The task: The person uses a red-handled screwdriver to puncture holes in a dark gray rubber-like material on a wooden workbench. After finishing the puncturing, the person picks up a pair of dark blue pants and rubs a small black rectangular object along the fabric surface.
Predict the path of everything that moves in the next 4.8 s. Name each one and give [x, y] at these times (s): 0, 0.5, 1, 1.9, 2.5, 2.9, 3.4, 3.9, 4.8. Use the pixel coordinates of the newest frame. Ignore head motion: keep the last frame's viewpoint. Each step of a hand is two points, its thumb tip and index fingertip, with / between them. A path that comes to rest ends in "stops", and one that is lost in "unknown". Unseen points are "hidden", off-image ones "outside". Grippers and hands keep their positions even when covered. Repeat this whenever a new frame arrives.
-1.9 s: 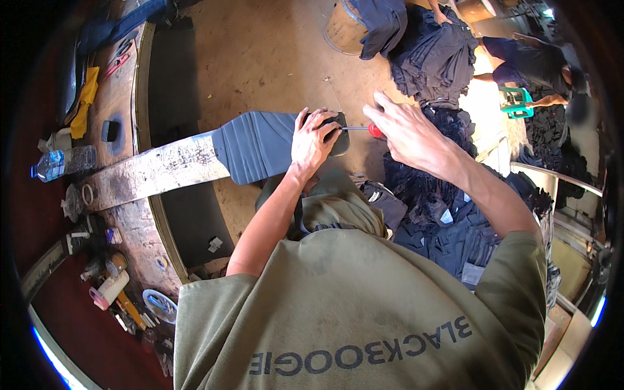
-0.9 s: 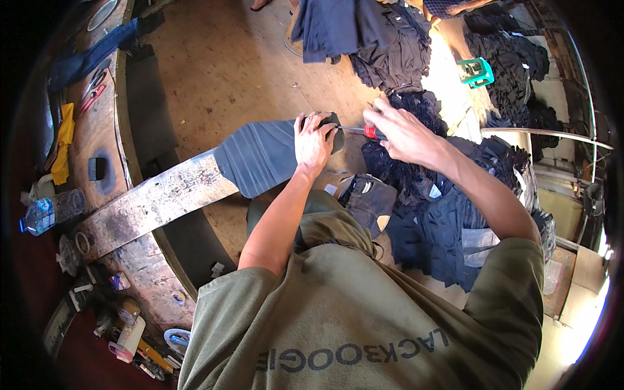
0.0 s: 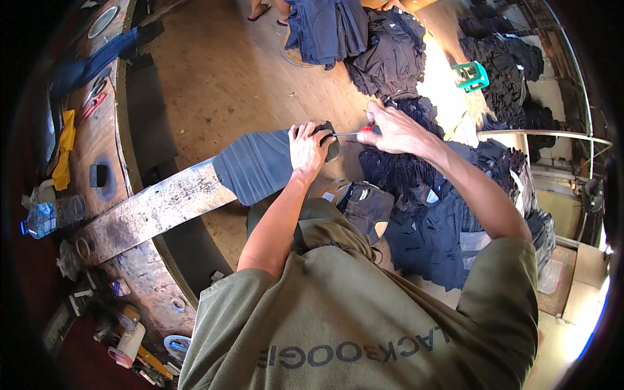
red-handled screwdriver: [365, 131] [365, 131] [356, 132] [356, 132] [358, 132] [352, 136] [352, 131] [354, 133] [360, 125]
left hand: [334, 140]/[329, 131] [333, 139]/[319, 118] [331, 142]/[319, 121] stops
right hand: [365, 133]/[373, 116] [369, 130]/[372, 122] [366, 127]/[368, 118] [362, 125]/[367, 121] [363, 133]/[367, 129] [363, 141]/[360, 132] [366, 134]/[362, 128] [371, 139]/[366, 133] [368, 129]/[366, 125]

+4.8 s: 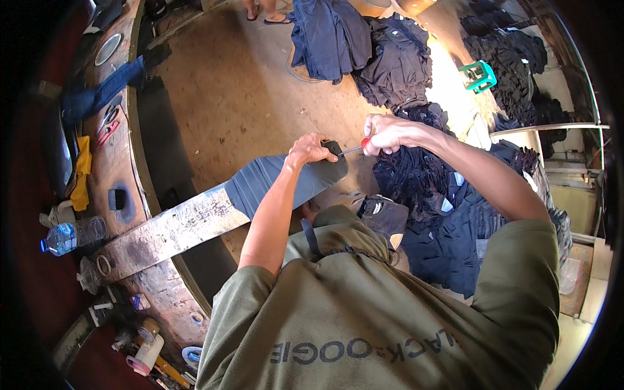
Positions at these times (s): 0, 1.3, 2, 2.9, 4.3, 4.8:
red-handled screwdriver: [365, 144] [366, 149] [356, 154] [391, 126] [107, 177] [107, 166]
left hand: [335, 161]/[325, 142] [335, 158]/[327, 145] [332, 158]/[324, 145] [331, 160]/[322, 145] [185, 253]/[182, 250] [247, 190]/[245, 181]
right hand: [372, 147]/[371, 143] [380, 152]/[374, 144] [372, 160]/[362, 151] [396, 122]/[393, 120] [110, 208]/[100, 209] [388, 198]/[395, 204]

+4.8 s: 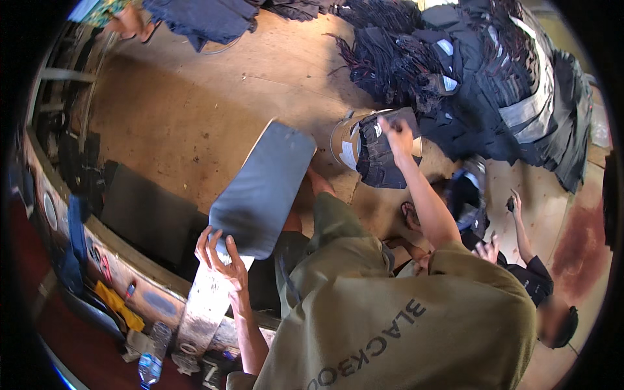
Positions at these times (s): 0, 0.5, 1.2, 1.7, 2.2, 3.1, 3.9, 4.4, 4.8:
small black rectangular block: hidden hidden hidden hidden hidden [282, 209] [354, 128] [362, 111] [357, 83]
dark blue denim pants: [386, 151] [393, 136] [404, 95] [303, 104] [235, 233] [240, 241] [243, 218] [235, 220] [228, 243]
left hand: [227, 237]/[219, 231] [245, 188]/[225, 182] [338, 109]/[350, 78] [263, 108]/[272, 92] [195, 277]/[194, 277] [263, 243]/[250, 233] [246, 278]/[245, 278] [235, 250]/[227, 276] [267, 241]/[248, 246]
right hand: [379, 121]/[392, 120] [370, 166]/[392, 167] [374, 129]/[376, 113] [316, 143]/[319, 123] [253, 289]/[247, 274] [288, 211]/[266, 208] [337, 95]/[333, 115] [331, 94]/[338, 96] [329, 82]/[337, 70]

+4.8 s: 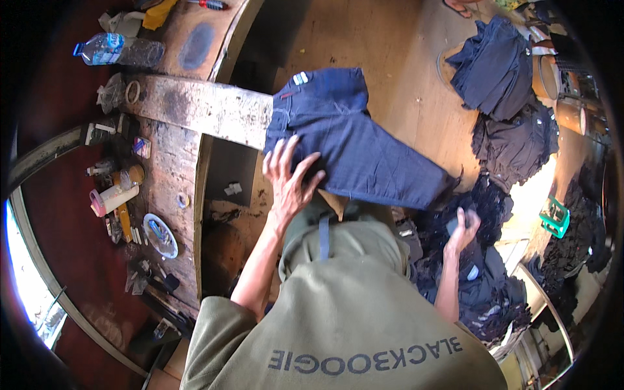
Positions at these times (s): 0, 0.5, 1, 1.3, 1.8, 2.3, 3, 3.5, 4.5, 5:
small black rectangular block: [457, 224] [395, 203] [363, 195] [380, 206] [433, 207] [442, 211] [407, 184] [350, 155] [321, 169] [334, 130]
dark blue denim pants: [346, 146] [348, 143] [360, 148] [353, 142] [347, 142] [359, 142] [353, 147] [357, 140] [346, 141] [340, 151]
left hand: [323, 173]/[316, 155] [322, 164]/[263, 135] [315, 177]/[304, 163] [307, 162]/[291, 156] [304, 151]/[265, 143] [305, 152]/[270, 141] [323, 135]/[317, 105] [311, 118]/[303, 96] [331, 112]/[320, 102] [329, 106]/[315, 98]
right hand: [460, 205]/[466, 208] [378, 209]/[386, 187] [356, 202]/[352, 191] [367, 207]/[374, 194] [444, 186]/[432, 186] [446, 188]/[447, 186] [404, 195]/[408, 169] [349, 169]/[330, 141] [327, 161]/[317, 139] [331, 151]/[323, 129]

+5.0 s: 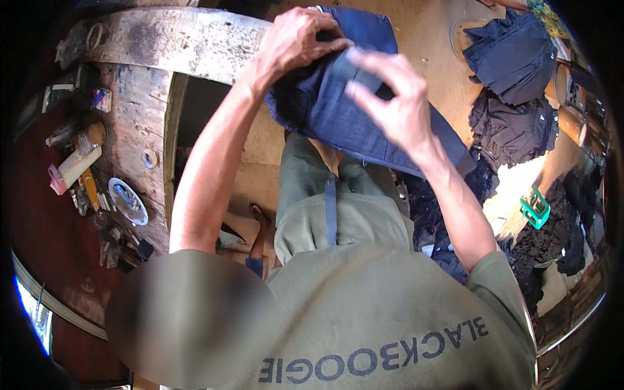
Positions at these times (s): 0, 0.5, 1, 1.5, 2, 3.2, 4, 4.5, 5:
small black rectangular block: [359, 76] [338, 150] [360, 103] [382, 86] [356, 155] [363, 149] [394, 116] [385, 109] [373, 147]
dark blue denim pants: [356, 102] [362, 96] [362, 87] [359, 101] [365, 98] stops
left hand: [351, 45]/[332, 34] [351, 47]/[332, 33] [346, 45]/[330, 34] [346, 44]/[329, 35] [347, 43]/[329, 35] [380, 57]/[364, 51] [381, 57]/[363, 43] [383, 56]/[364, 43] [386, 57]/[368, 43]
right hand: [350, 103]/[346, 73] [341, 145]/[329, 124] [351, 130]/[343, 110] [361, 127]/[356, 105] [354, 149]/[344, 130] [364, 147]/[359, 125] [384, 128]/[384, 108] [386, 125]/[387, 105] [371, 146]/[366, 129]

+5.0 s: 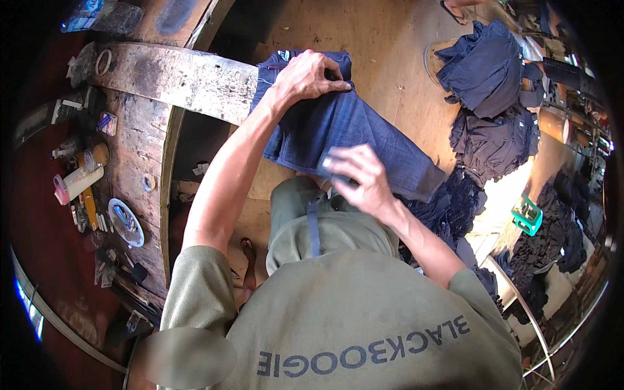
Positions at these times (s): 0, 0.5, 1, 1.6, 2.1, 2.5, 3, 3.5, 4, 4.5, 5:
small black rectangular block: [339, 168] [379, 147] [374, 114] [375, 133] [374, 159] [396, 158] [389, 129] [410, 180] [406, 207] [476, 230] [462, 213]
dark blue denim pants: [336, 127] [330, 122] [324, 133] [323, 126] [324, 125] [324, 126] [326, 129] [326, 126] [337, 120] [427, 178] [440, 113]
left hand: [349, 88]/[334, 78] [303, 131]/[253, 129] [338, 185]/[335, 190] [364, 182]/[366, 190] [359, 189]/[362, 196] [376, 190]/[376, 193] [374, 194]/[372, 200] [348, 190]/[337, 190] [284, 118]/[258, 102] [415, 139]/[407, 131] [426, 83]/[421, 78]
right hand: [339, 168]/[331, 152] [367, 162]/[371, 143] [363, 137]/[363, 116] [374, 145]/[374, 124] [372, 152]/[367, 135] [391, 168]/[389, 151] [389, 153]/[385, 134] [412, 189]/[415, 165] [429, 189]/[409, 188] [496, 230]/[496, 230] [476, 207]/[474, 206]

